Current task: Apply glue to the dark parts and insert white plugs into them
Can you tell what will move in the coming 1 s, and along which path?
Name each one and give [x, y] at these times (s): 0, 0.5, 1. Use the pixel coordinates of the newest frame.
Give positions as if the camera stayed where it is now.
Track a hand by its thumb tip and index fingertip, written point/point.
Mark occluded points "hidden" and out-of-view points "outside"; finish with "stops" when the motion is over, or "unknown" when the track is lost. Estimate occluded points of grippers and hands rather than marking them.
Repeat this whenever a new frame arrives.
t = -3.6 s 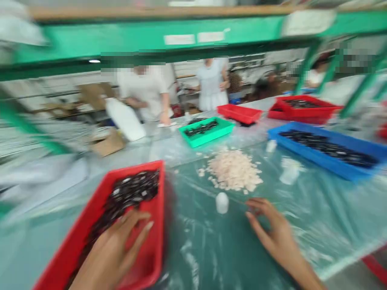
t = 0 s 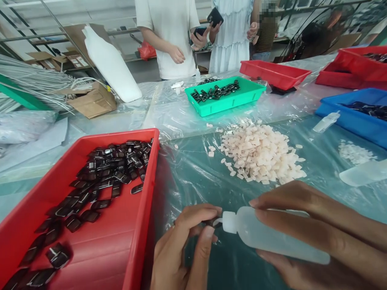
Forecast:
right hand: [277, 249]/[259, 223] [266, 271]/[256, 280] [273, 240]/[257, 222]

